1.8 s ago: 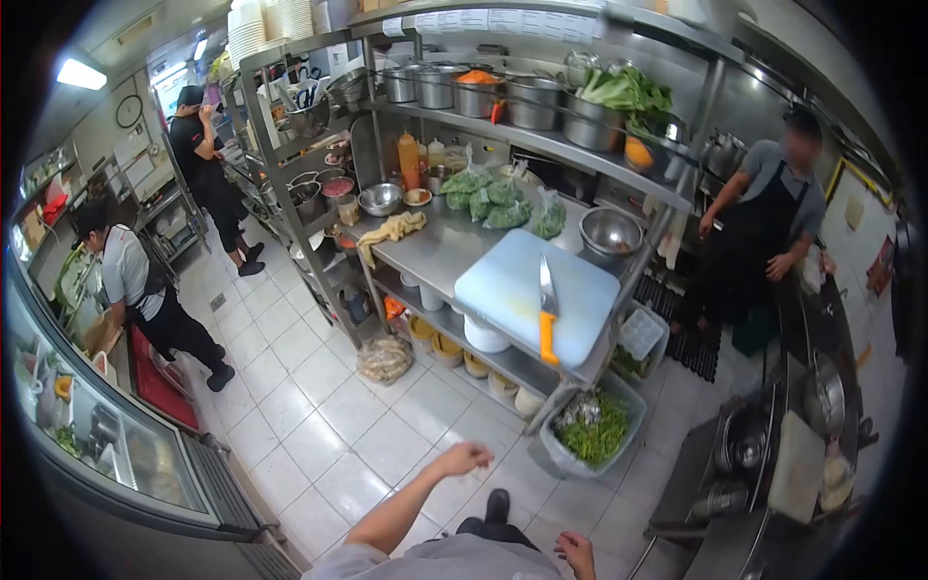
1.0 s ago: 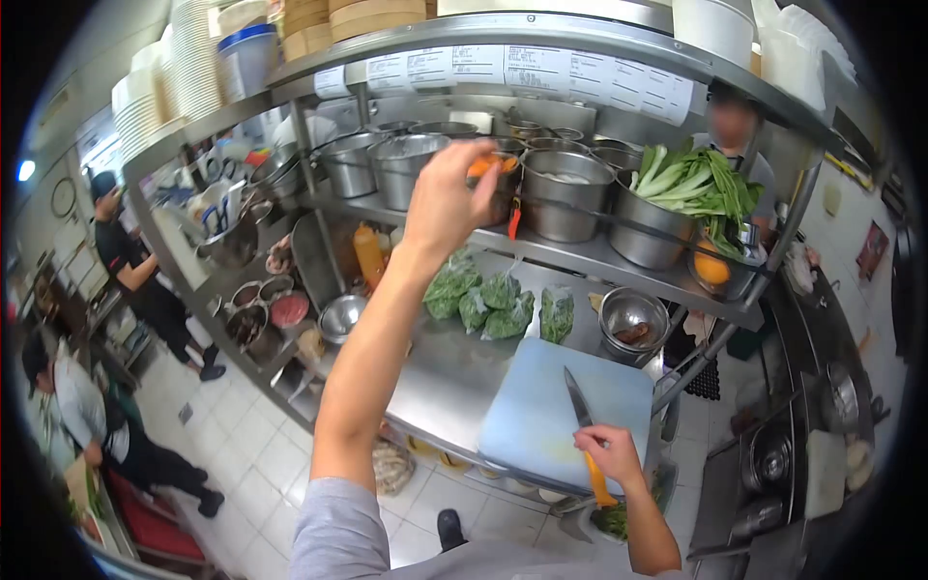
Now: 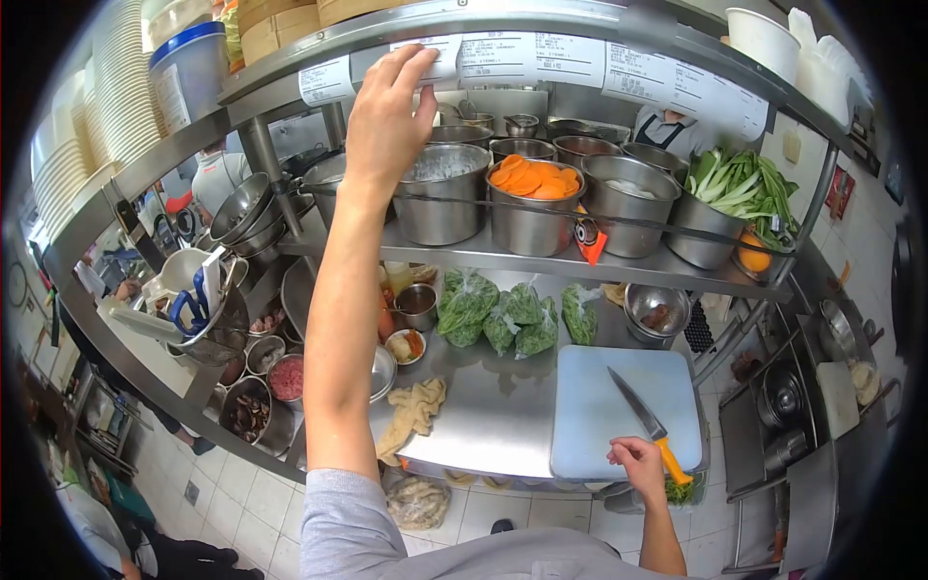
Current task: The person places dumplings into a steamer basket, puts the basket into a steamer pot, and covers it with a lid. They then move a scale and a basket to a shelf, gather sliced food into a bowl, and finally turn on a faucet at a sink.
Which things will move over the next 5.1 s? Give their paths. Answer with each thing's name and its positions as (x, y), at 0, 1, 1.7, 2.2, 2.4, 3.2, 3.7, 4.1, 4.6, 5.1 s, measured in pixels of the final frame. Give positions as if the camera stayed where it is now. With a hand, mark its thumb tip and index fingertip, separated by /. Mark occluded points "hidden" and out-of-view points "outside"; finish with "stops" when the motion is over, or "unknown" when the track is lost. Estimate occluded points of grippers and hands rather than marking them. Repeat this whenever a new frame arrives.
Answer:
small steel bowl: (378, 373) (361, 373) (441, 368) (492, 405) (492, 405) (492, 405) (492, 405) (492, 405) (492, 405) hidden
steel mixing bowl: hidden hidden (357, 376) (362, 374) (362, 373) (349, 347) (473, 509) (343, 579) (226, 552) (184, 512)
left hand: (430, 85)/(433, 44) (404, 357)/(402, 354) (432, 398)/(431, 391) (392, 395)/(382, 393) (381, 390)/(379, 390) (316, 347)/(327, 345) (475, 541)/(477, 532) outside (217, 567)/(218, 570) (175, 523)/(176, 524)
right hand: (617, 444)/(613, 441) outside (579, 521)/(580, 511) (569, 514)/(568, 507) (571, 515)/(571, 508) (580, 525)/(579, 518) (532, 498)/(500, 502) (360, 567)/(357, 554) (208, 471)/(204, 460) (196, 402)/(199, 395)

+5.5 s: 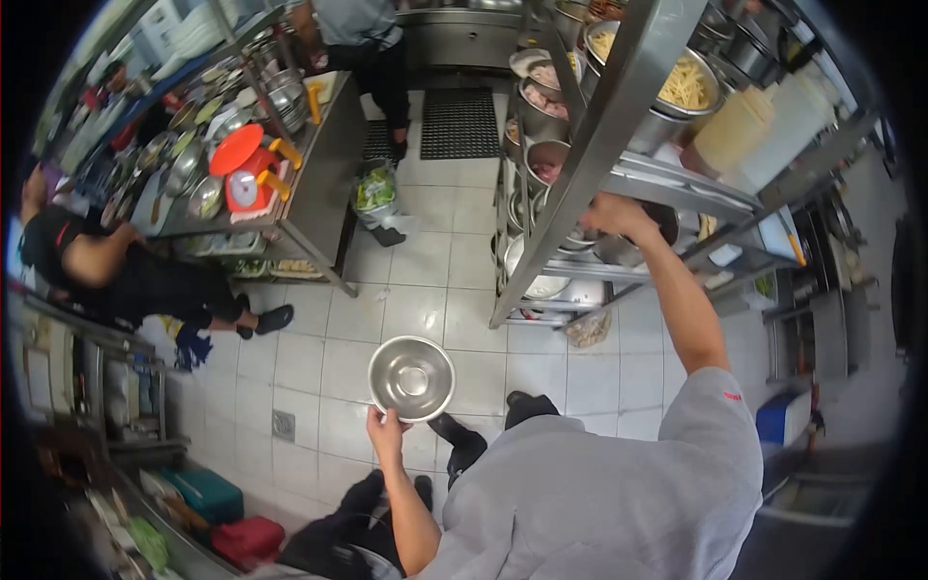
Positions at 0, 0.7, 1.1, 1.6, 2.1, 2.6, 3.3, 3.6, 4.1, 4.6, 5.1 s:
steel mixing bowl: (410, 378) (399, 303) (437, 213) (440, 180) (478, 144) (473, 149) (474, 161) (467, 171) (456, 179) (457, 179) (473, 171)
shallow steel bowl of sliced food: hidden (531, 212) (531, 212) (531, 212) (531, 212) (531, 212) (532, 211) (533, 216) (547, 194) (535, 168) (535, 168)
handful of pale food strips: hidden hidden hidden (538, 176) (479, 152) (469, 152) (472, 162) (466, 172) (455, 179) (456, 178) (474, 172)
left hand: (391, 404)/(390, 405) (373, 310)/(371, 313) (413, 219)/(410, 222) (421, 179)/(419, 180) (461, 150)/(459, 152) (456, 152)/(453, 153) (456, 160)/(452, 161) (449, 169)/(445, 170) (438, 176)/(435, 176) (438, 175)/(435, 175) (455, 169)/(451, 170)
right hand: (578, 218)/(577, 198) (523, 304)/(519, 300) (511, 181)/(514, 179) (532, 171)/(537, 166) (527, 155)/(535, 156) (545, 173)/(549, 175) (543, 222)/(551, 225) (548, 221)/(555, 223) (559, 227)/(568, 227) (526, 207)/(536, 200) (531, 199)/(535, 202)

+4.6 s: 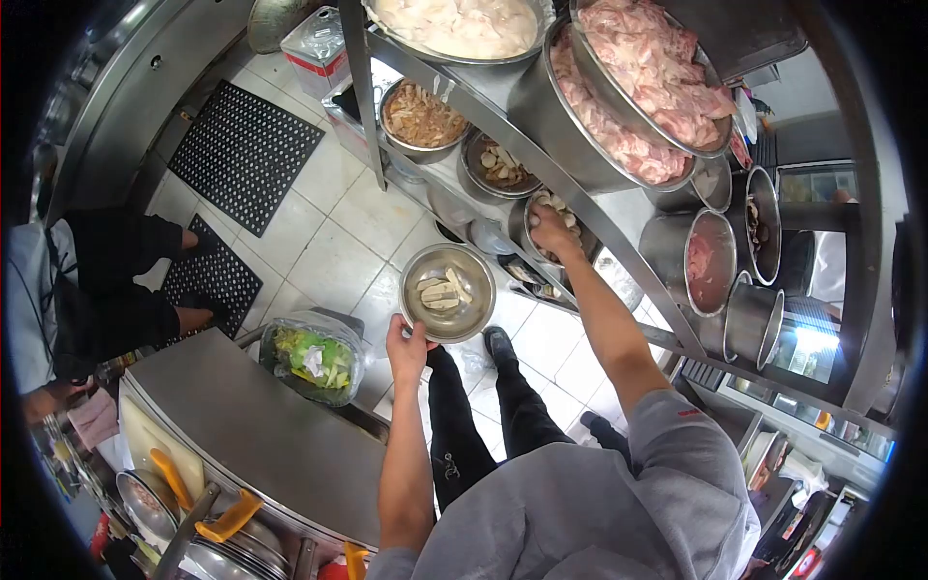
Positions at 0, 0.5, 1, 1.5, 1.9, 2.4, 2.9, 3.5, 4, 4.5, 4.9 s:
steel mixing bowl: (447, 293) (467, 269) (474, 250) (432, 279) (413, 268) (383, 260) (359, 225) (255, 322) (346, 236) (382, 223) (419, 249)
shallow steel bowl of sliced food: (503, 161) (503, 161) (503, 161) (526, 163) (559, 225) stops
handful of pale food strips: (442, 291) (463, 266) (473, 247) (431, 280) (413, 268) (383, 257) (357, 222) (353, 236) (351, 246) hidden hidden
handful of pale round slices: (548, 220) (553, 230) (448, 259) (410, 273) (392, 261) (362, 258) (332, 222) (333, 239) (333, 250) hidden hidden
handful of brown shredded food: hidden hidden hidden hidden hidden (407, 105) (443, 107) (426, 109) (441, 110) (373, 233) (413, 254)
left hand: (421, 317)/(417, 321) (439, 291)/(434, 297) (442, 273)/(438, 275) (404, 304)/(402, 309) (387, 296)/(385, 300) (360, 290)/(360, 294) (330, 270)/(326, 270) (192, 375)/(201, 417) (326, 265)/(320, 274) (362, 253)/(356, 259) (387, 278)/(385, 279)
right hand: (541, 224)/(534, 199) (551, 217)/(547, 210) (535, 178)/(537, 176) (546, 164)/(558, 162) (582, 210)/(595, 207) (419, 133)/(398, 94) (445, 106)/(442, 78) (421, 106)/(422, 78) (430, 99)/(434, 82) (388, 242)/(374, 205) (587, 255)/(592, 241)

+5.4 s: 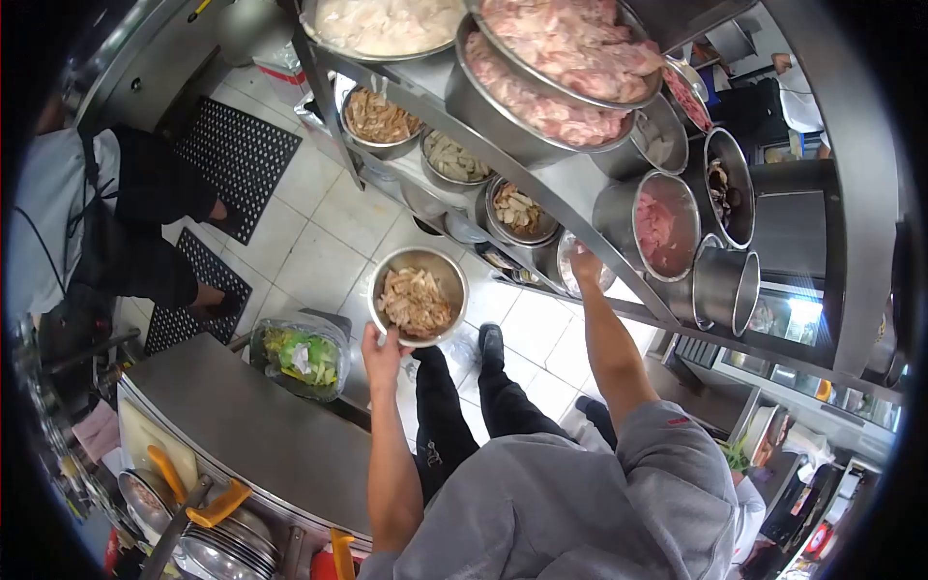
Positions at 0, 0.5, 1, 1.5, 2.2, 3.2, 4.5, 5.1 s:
steel mixing bowl: (418, 296) (447, 311) (480, 337) (628, 397) (720, 267) outside hidden hidden
handful of brown shredded food: (415, 300) (442, 315) (475, 341) (622, 402) (718, 269) outside hidden hidden
left hand: (394, 322)/(391, 325) (420, 334)/(417, 331) (456, 359)/(452, 357) (608, 414)/(604, 413) (712, 273)/(708, 273) outside (701, 3)/(697, 4) (710, 17)/(705, 20)
right hand: (564, 251)/(573, 240) (567, 257)/(570, 242) (569, 267)/(575, 255) (662, 383)/(658, 372) (774, 249)/(770, 240) (757, 82)/(754, 78) (738, 4)/(735, 2) outside

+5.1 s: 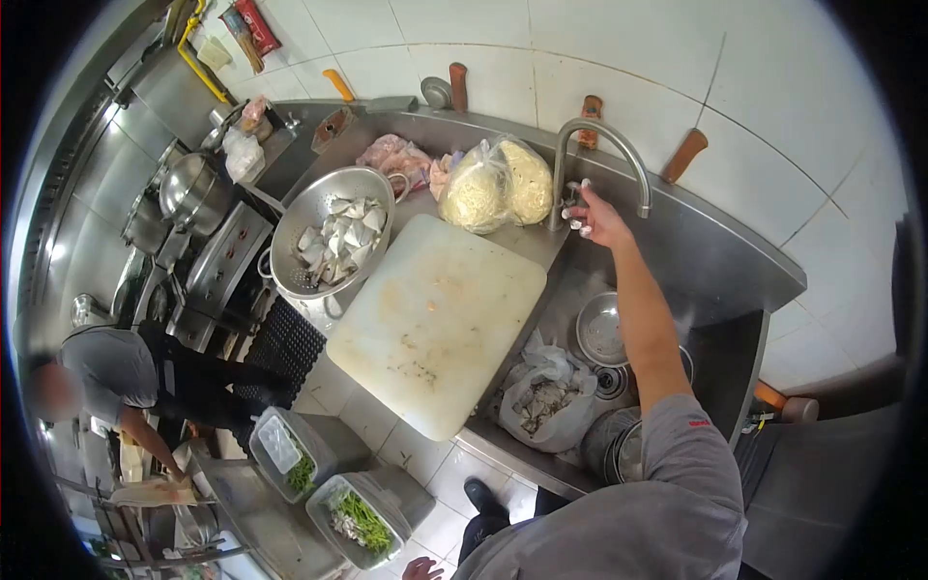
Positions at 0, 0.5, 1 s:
left hand: (424, 562)/(427, 556) (446, 569)/(446, 567) outside
right hand: (587, 181)/(576, 189) (605, 292)/(606, 292) (618, 249)/(623, 246)

